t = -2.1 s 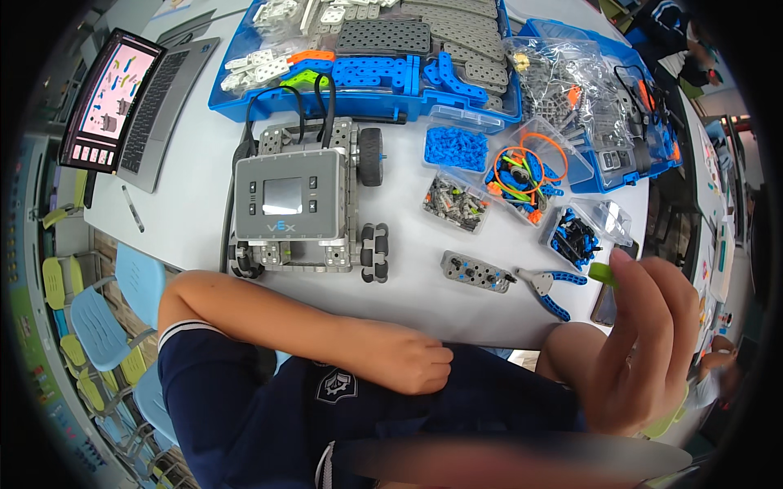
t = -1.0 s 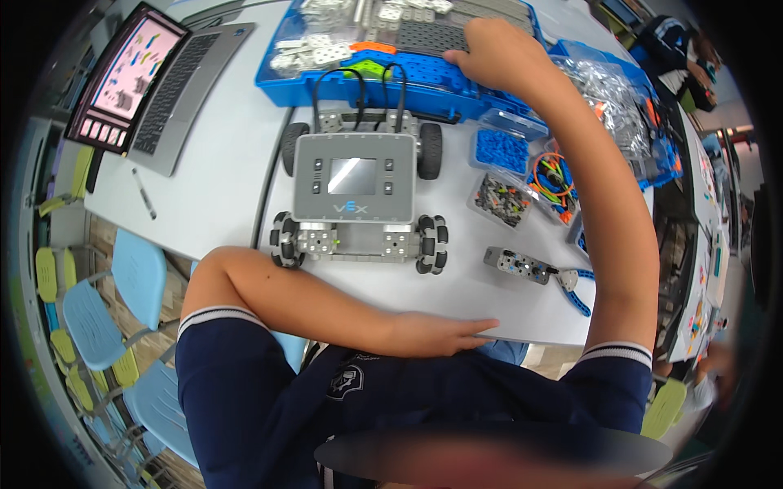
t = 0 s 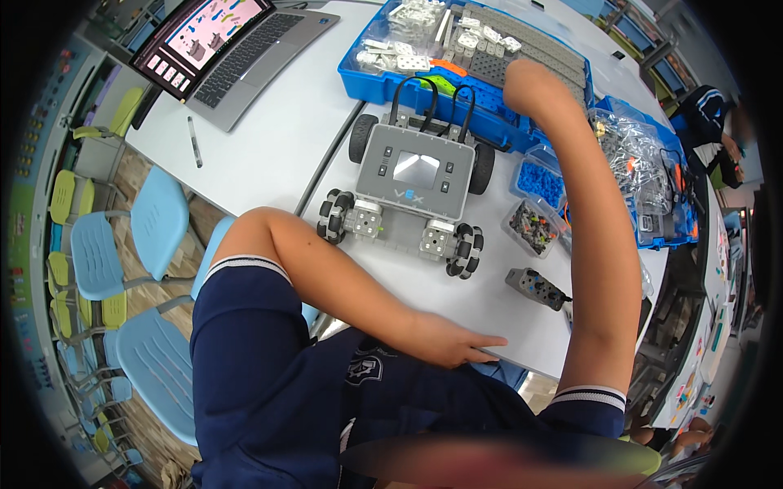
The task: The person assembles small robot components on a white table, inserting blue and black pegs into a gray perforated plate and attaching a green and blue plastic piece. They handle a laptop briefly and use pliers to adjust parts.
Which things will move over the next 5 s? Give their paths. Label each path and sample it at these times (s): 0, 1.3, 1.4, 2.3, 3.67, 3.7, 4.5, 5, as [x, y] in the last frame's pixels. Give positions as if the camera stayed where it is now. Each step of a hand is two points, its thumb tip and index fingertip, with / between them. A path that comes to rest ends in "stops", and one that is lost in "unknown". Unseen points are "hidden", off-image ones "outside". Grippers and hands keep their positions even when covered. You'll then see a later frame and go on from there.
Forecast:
lime green angled beam: hidden [638, 238] [629, 247] [619, 317] [559, 197] [559, 197] [567, 197] [670, 313]
blue arm with toothed round head: hidden [602, 238] [596, 245] [565, 332] [539, 376] [539, 379] [534, 382] [535, 375]
blue arm with toothed round head: hidden [595, 233] [588, 243] [559, 268] stops
left hand: [446, 349]/[463, 343] [473, 383]/[481, 382] [494, 387]/[498, 386] [532, 368]/[537, 363] [529, 382]/[498, 394] [530, 381]/[496, 393] [529, 384]/[517, 397] [522, 393]/[535, 386]
right hand: [515, 92]/[513, 88] [609, 228]/[607, 214] [601, 241]/[599, 229] [576, 328]/[575, 319] [546, 186]/[549, 181] [546, 186]/[549, 182] [551, 178]/[553, 174] [641, 259]/[647, 257]

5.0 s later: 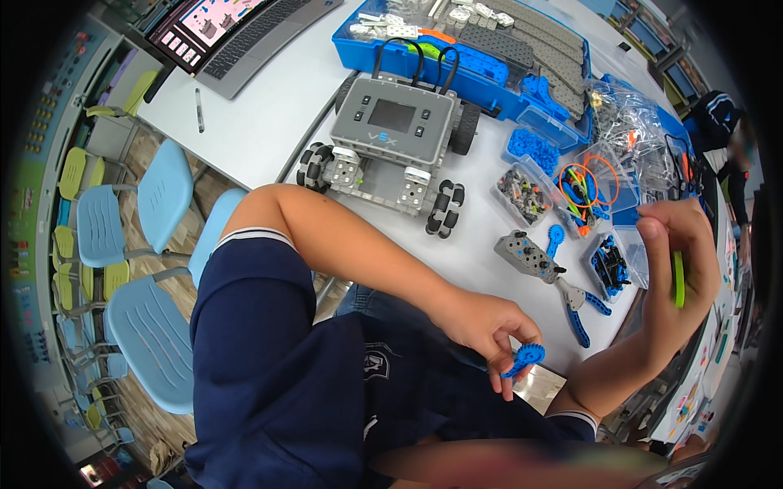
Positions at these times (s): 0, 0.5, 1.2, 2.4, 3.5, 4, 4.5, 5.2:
lime green angled beam: [679, 279] [690, 280] [633, 207] [567, 171] [553, 175] [577, 191] [565, 126] [576, 138]
blue arm with toothed round head: [525, 358] [602, 178] [561, 148] [526, 123] [513, 118] [515, 149] [503, 97] [512, 106]
small blue connector pin: hidden [650, 204] hidden hidden hidden hidden [551, 134] [560, 146]
left hand: [509, 378]/[525, 372] [598, 215]/[614, 187] [572, 142]/[569, 165] [570, 185]/[545, 159] [550, 183]/[521, 141] [552, 202]/[537, 172] [546, 147]/[516, 118] [552, 158]/[519, 125]
right hand: [641, 215]/[647, 212] [654, 211]/[660, 199] [600, 168]/[605, 166] [584, 174]/[583, 164] [553, 174]/[569, 187] [562, 196]/[591, 158] [549, 167]/[547, 164] [551, 160]/[554, 157]

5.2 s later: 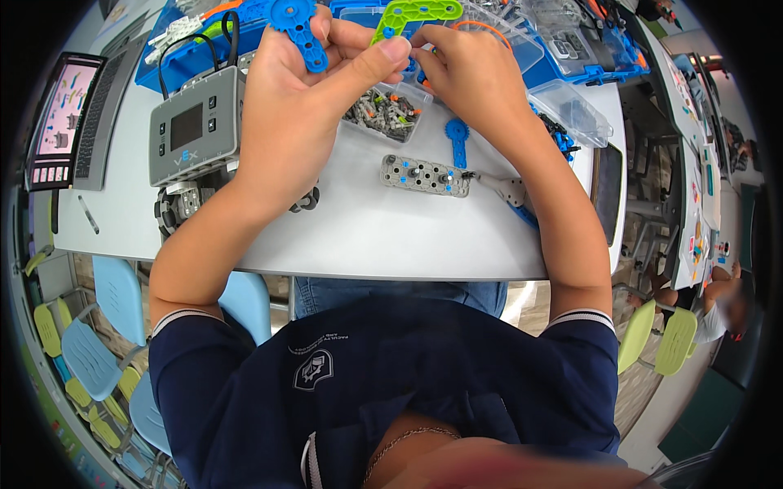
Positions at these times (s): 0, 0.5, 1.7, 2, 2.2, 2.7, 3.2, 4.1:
lime green angled beam: [406, 12] [419, 27] [412, 37] [393, 36] [392, 38] [388, 44] [386, 48] [407, 52]
blue arm with toothed round head: [300, 27] [309, 34] [307, 37] [297, 34] [297, 34] [296, 37] [297, 41] [315, 58]
small blue connector pin: [389, 33] [399, 46] [393, 55] [391, 49] [392, 50] [392, 56] [391, 59] [404, 70]
small blue connector pin: hidden hidden hidden [405, 28] [402, 32] [398, 38] [396, 43] [412, 58]
left hand: [383, 52]/[325, 41] [396, 64]/[337, 48] [402, 73]/[355, 59] [404, 68]/[339, 47] [402, 69]/[337, 49] [403, 72]/[336, 48] [397, 76]/[341, 49] [388, 88]/[342, 75]
right hand: [415, 54]/[419, 49] [412, 54]/[416, 51] [450, 6]/[461, 5] [422, 25]/[435, 17] [423, 39]/[430, 24] [408, 56]/[430, 57] [397, 57]/[425, 59] [437, 48]/[429, 29]

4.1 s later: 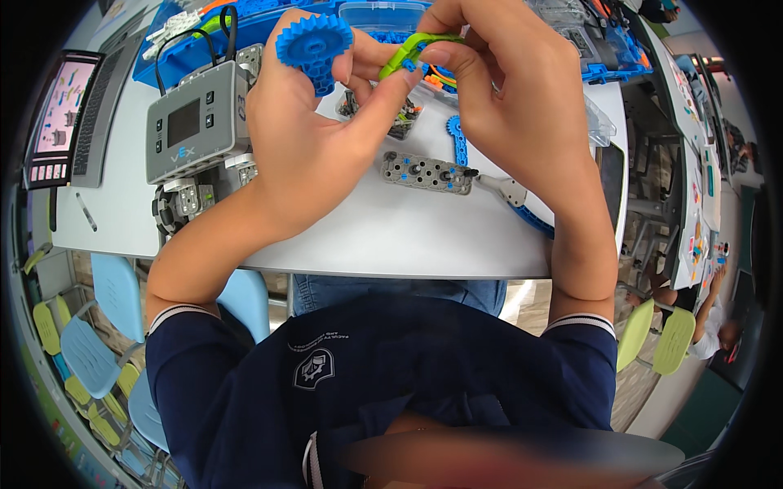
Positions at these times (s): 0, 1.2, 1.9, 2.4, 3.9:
lime green angled beam: [411, 46] [473, 80] [365, 18] stops
blue arm with toothed round head: [316, 51] [507, 36] [415, 38] [414, 33] [401, 34]
left hand: [391, 83]/[343, 69] [462, 115]/[465, 75] [408, 61]/[409, 16] [410, 42]/[408, 6] [390, 41]/[396, 17]
right hand: [442, 43]/[434, 24] [511, 41]/outside [429, 41]/[431, 21] [424, 37]/[431, 20] [423, 44]/[415, 31]

